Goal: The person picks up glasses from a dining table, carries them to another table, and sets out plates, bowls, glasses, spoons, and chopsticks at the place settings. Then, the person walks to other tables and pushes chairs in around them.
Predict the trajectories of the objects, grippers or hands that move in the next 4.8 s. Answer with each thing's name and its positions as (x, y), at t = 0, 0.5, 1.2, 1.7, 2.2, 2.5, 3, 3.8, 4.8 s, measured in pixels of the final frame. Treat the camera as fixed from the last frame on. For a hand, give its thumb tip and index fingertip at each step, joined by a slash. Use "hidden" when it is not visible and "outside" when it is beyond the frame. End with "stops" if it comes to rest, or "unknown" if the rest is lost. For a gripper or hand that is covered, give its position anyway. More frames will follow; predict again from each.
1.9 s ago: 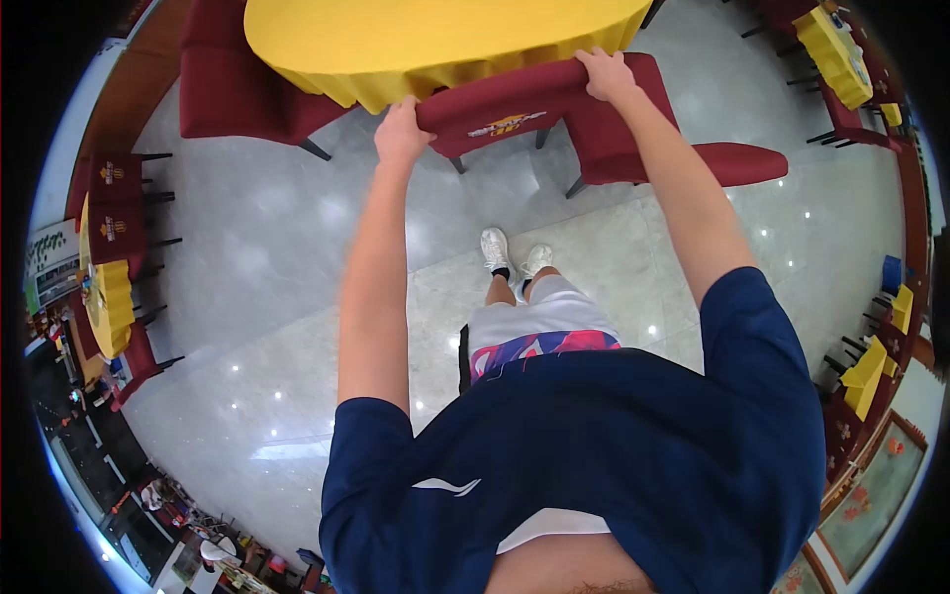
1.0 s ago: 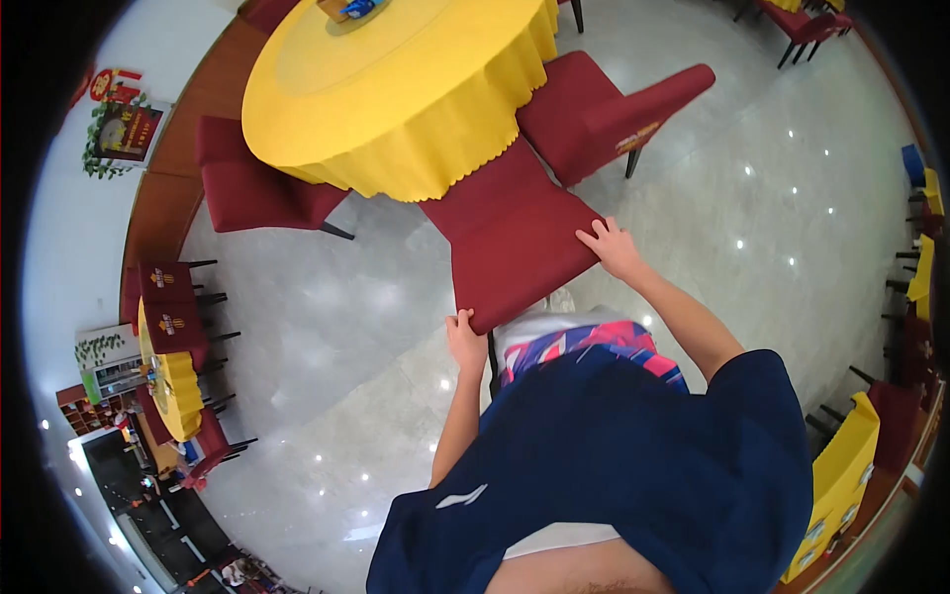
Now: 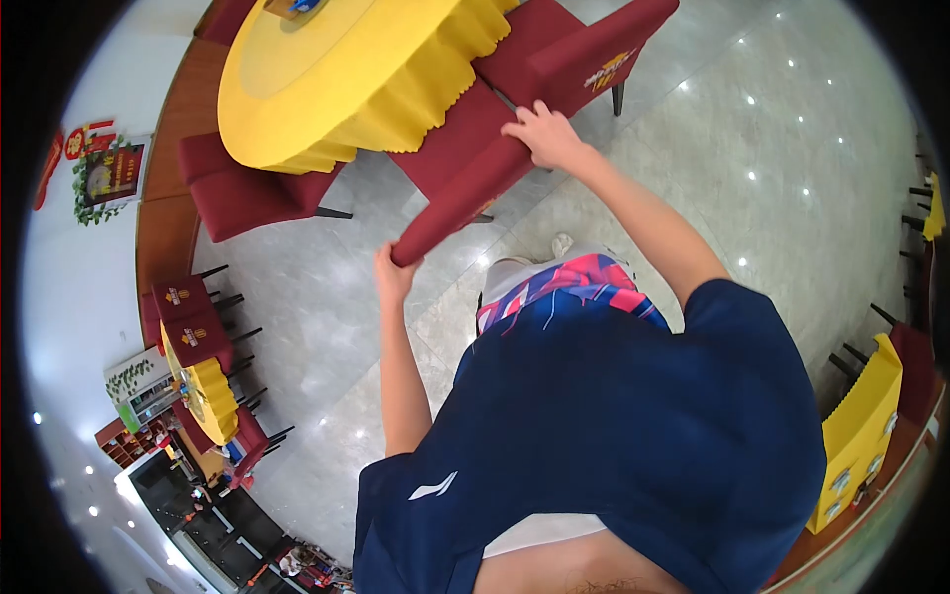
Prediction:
burgundy covered chair: (460, 171) (451, 165) (394, 193) (367, 188) stops
left hand: (420, 259)/(401, 244) (417, 243)/(394, 221) (340, 336)/(336, 328) (306, 338)/(306, 332) (296, 387)/(302, 386) (301, 387)/(303, 385) (242, 343)/(247, 342) (195, 240)/(191, 227) (186, 200)/(187, 198)
right hand: (535, 145)/(510, 132) (527, 129)/(501, 112) (413, 232)/(394, 218) (390, 266)/(396, 260) (237, 239)/(242, 220) (205, 241)/(208, 217) (205, 240)/(201, 223) (207, 232)/(203, 215) (200, 246)/(199, 236)

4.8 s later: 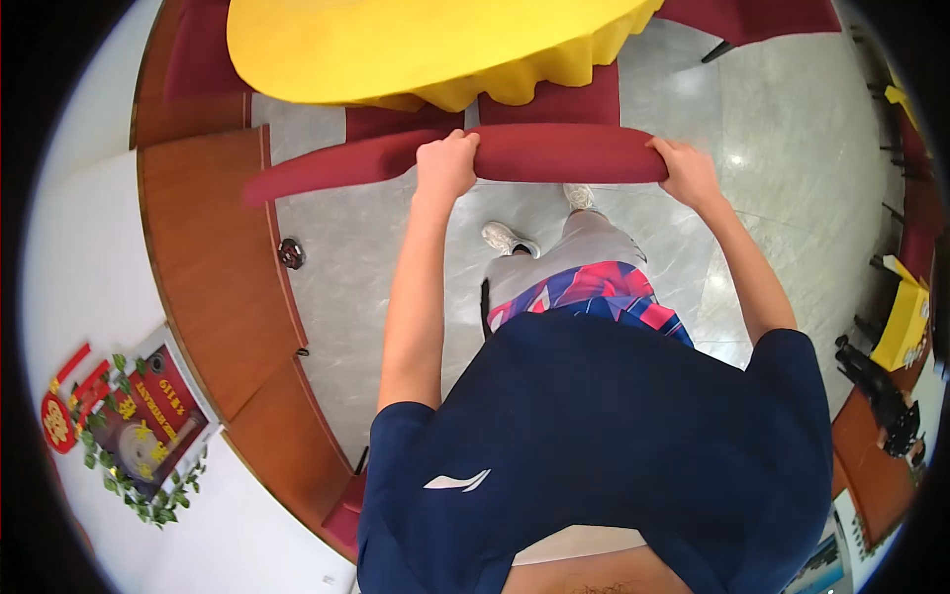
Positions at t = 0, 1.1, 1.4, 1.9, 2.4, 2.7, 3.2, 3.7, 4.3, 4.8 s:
burgundy covered chair: (564, 141) (566, 183) (556, 169) stops
burgundy covered chair: (361, 156) (322, 188) (353, 171) (351, 160) (346, 159) (348, 159) (343, 177) (348, 213) (340, 178) (340, 178)
left hand: (465, 158)/(472, 146) (348, 241)/(313, 208) (290, 218)/(255, 193) (271, 208)/(260, 173) (257, 198)/(253, 170) (254, 197)/(253, 174) (253, 220)/(251, 203) (260, 274)/(252, 252) (257, 278)/(252, 265) (208, 239)/(209, 231)
right hand: (665, 168)/(653, 148) (492, 269)/(485, 214) (395, 222)/(383, 165) (379, 183)/(355, 150) (384, 178)/(365, 145) (383, 176)/(364, 146) (366, 221)/(347, 183) (376, 291)/(361, 234) (383, 301)/(397, 233) (317, 182)/(331, 169)

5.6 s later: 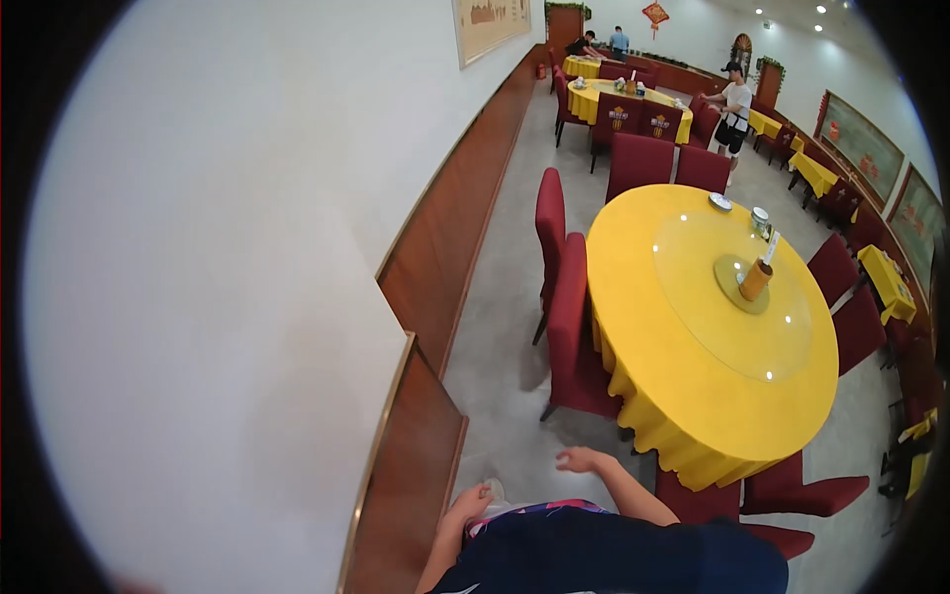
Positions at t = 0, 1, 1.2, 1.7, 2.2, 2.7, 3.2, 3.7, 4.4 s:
burgundy covered chair: (576, 339) (574, 313) (571, 314) (568, 317) (568, 350) (573, 347) (523, 352) (515, 377) (515, 377)
left hand: (491, 499)/(487, 490) (513, 289)/(515, 282) (536, 267)/(545, 251) (565, 239)/(591, 241) (565, 244)/(589, 245) (567, 242)/(583, 243) (520, 224)/(535, 234) (546, 180)/(566, 186) (547, 177)/(556, 181)
right hand: (559, 463)/(557, 454) (562, 298)/(584, 299) (553, 303)/(588, 297) (553, 305)/(588, 299) (570, 315)/(591, 311) (561, 314)/(576, 314) (503, 306)/(527, 308) (543, 208)/(564, 208) (544, 219)/(555, 215)

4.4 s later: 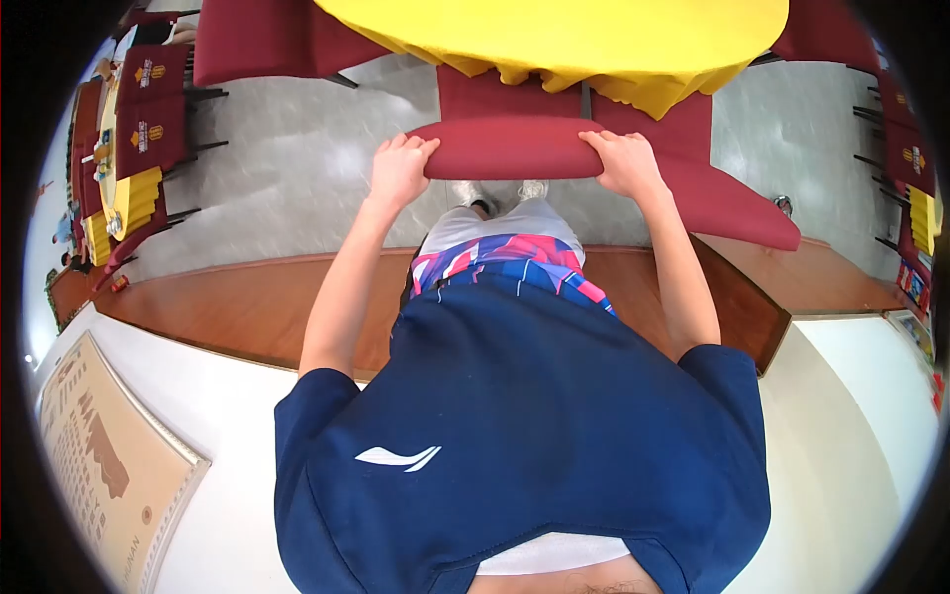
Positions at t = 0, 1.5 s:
burgundy covered chair: (509, 137) (286, 116)
left hand: (421, 167)/(435, 142) (195, 182)/(203, 188)
right hand: (608, 162)/(588, 136) (257, 118)/(261, 106)

